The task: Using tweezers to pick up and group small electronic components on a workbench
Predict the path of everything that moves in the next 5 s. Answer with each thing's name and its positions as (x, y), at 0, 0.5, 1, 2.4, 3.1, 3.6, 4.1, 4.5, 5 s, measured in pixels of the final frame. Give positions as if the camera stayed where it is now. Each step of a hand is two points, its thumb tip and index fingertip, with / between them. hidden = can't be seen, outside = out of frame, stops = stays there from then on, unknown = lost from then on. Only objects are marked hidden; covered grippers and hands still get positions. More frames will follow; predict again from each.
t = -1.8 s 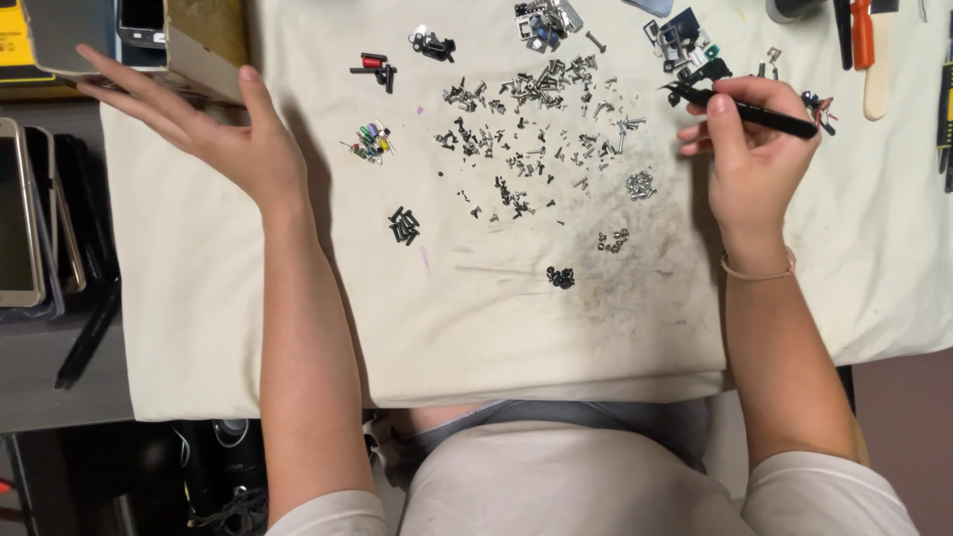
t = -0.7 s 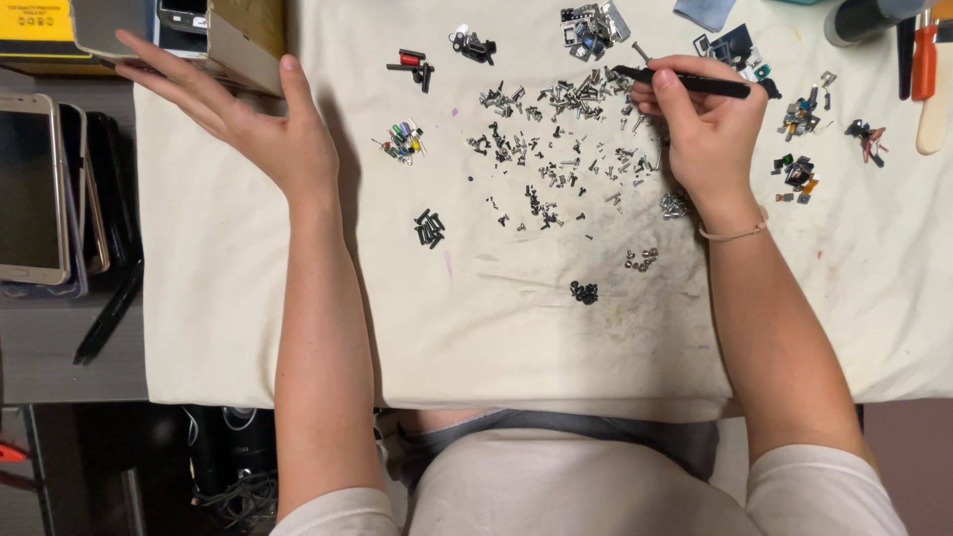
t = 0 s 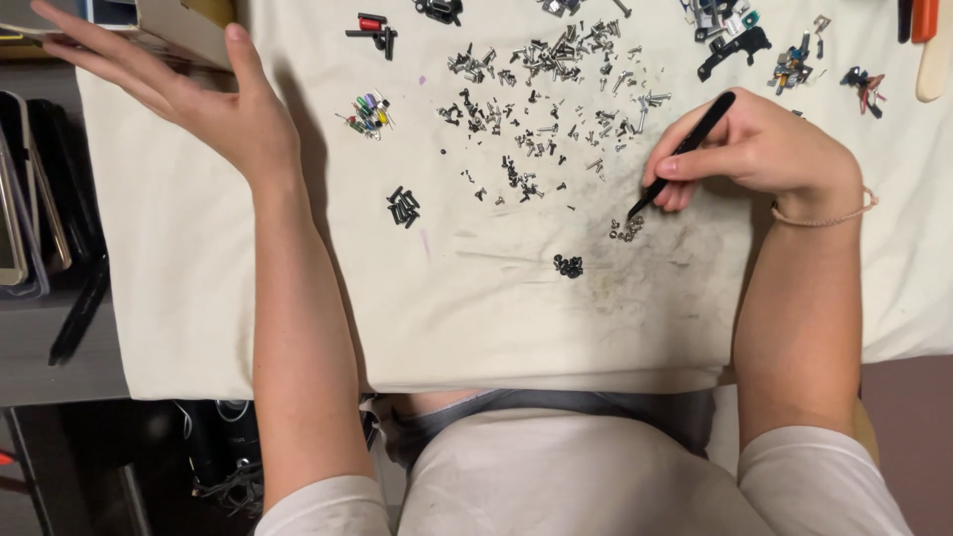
black curved tweezers: (683, 150) (686, 125) (700, 46) (705, 44) (701, 45) (682, 140) (676, 145) (658, 151) (687, 95)
left hand: (226, 31)/(62, 25) (228, 32)/(61, 23) (225, 23)/(57, 17) (224, 23)/(61, 21) (223, 19)/(59, 17) (226, 24)/(61, 20) (230, 26)/(64, 20) (227, 28)/(59, 23) (223, 34)/(72, 5)
right hand: (659, 174)/(648, 185) (654, 136)/(649, 142) (670, 35)/(662, 32) (678, 27)/(667, 30) (676, 25)/(663, 30) (656, 155)/(647, 167) (647, 161)/(641, 172) (632, 167)/(626, 181) (651, 97)/(641, 107)

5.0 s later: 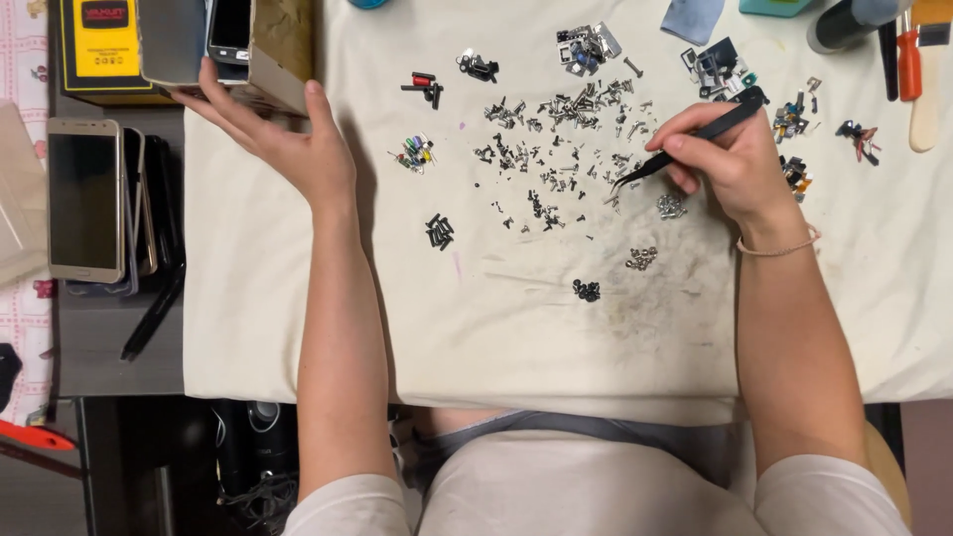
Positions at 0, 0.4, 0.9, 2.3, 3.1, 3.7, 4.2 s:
black curved tweezers: (691, 140) (681, 121) (700, 124) (601, 103) (596, 131) (589, 144) (610, 138)
left hand: (306, 87)/(201, 65) (251, 82)/(221, 66) (237, 78)/(146, 85) (293, 78)/(154, 95) (293, 72)/(155, 95) stops
right hand: (660, 141)/(652, 149) (700, 114)/(654, 110) (675, 103)/(684, 111) (576, 91)/(578, 80) (578, 134)/(570, 120) (582, 148)/(565, 137) (592, 139)/(584, 126)

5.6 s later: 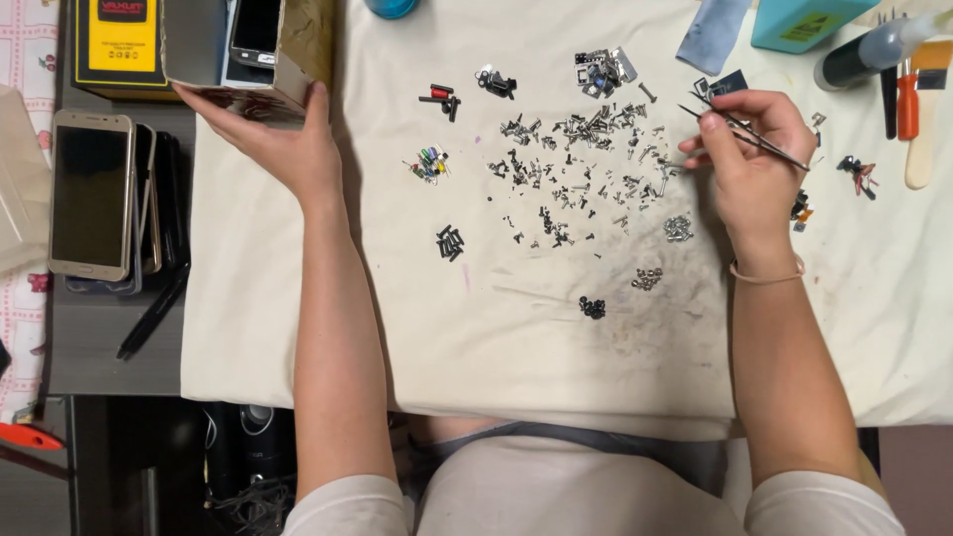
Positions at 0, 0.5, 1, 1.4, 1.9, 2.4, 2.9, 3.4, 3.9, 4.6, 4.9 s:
black curved tweezers: (748, 134) (753, 155) (736, 152) (732, 154) (733, 152) (767, 139) (686, 73) (713, 137) (735, 182) (758, 134) (756, 130)
left hand: (313, 84)/(174, 87) (313, 84)/(176, 89) (313, 86)/(175, 90) (311, 84)/(176, 91) (312, 85)/(175, 91) (312, 86)/(174, 91) (309, 83)/(171, 88) (312, 83)/(172, 88) (277, 79)/(177, 92) (260, 85)/(173, 89) (260, 85)/(174, 91)
right hand: (709, 112)/(718, 106) (720, 148)/(723, 128) (706, 135)/(714, 124) (703, 137)/(711, 125) (708, 136)/(713, 127) (735, 123)/(748, 116) (662, 42)/(660, 40) (684, 112)/(677, 104) (711, 156)/(707, 142) (719, 163)/(786, 108) (733, 161)/(768, 120)

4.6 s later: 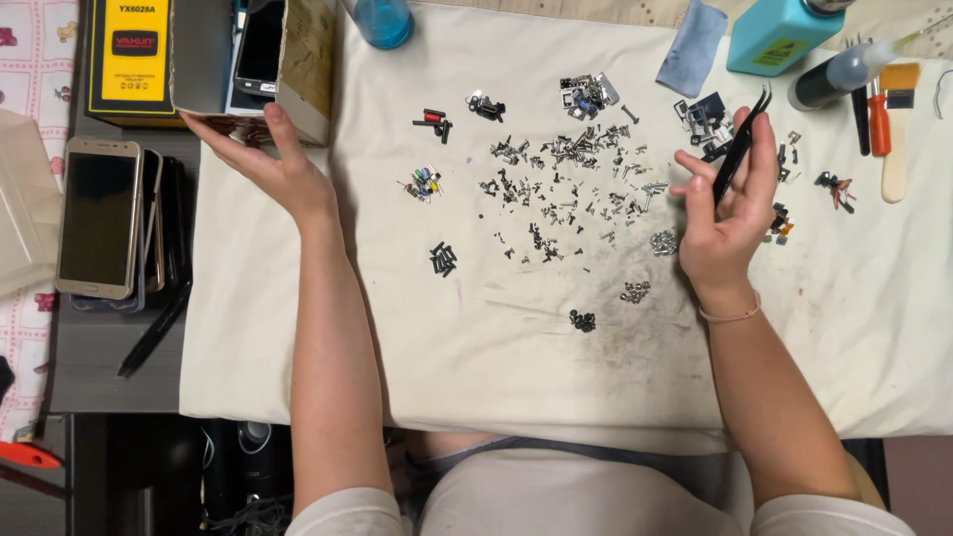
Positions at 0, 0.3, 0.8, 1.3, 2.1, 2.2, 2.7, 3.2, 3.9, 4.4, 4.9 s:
black curved tweezers: (737, 149) (736, 145) (719, 162) (683, 160) (658, 160) (657, 162) (667, 169) (734, 287) (759, 273) (709, 162) (697, 160)
right hand: (702, 177)/(762, 125) (715, 175)/(746, 136) (701, 179)/(734, 173) (677, 169)/(686, 144) (660, 160)/(653, 149) (659, 162)/(652, 149) (670, 166)/(694, 120) (737, 282)/(764, 264) (755, 280)/(768, 272) (712, 152)/(731, 134) (696, 150)/(713, 137)

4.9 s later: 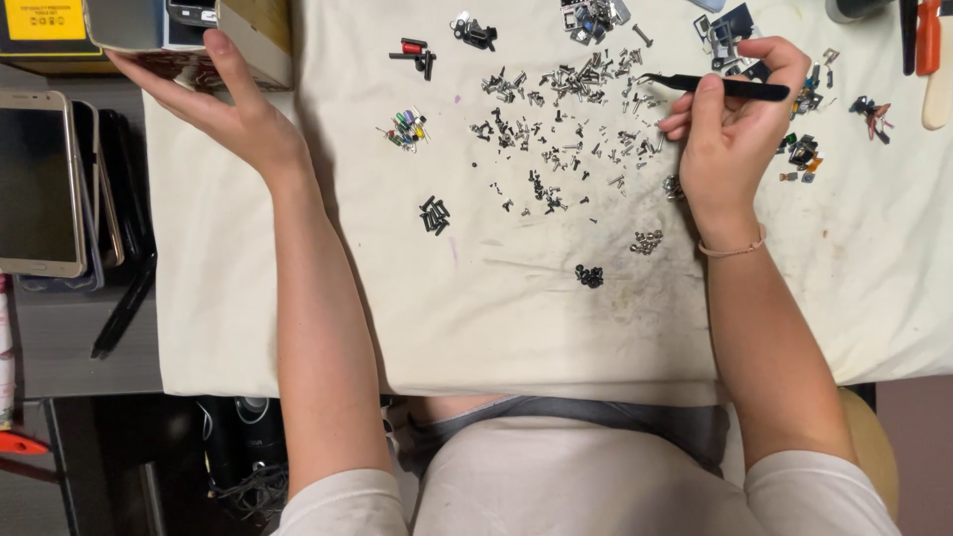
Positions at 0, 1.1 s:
black curved tweezers: (718, 86) (629, 55)
right hand: (717, 74)/(737, 57) (604, 48)/(610, 46)

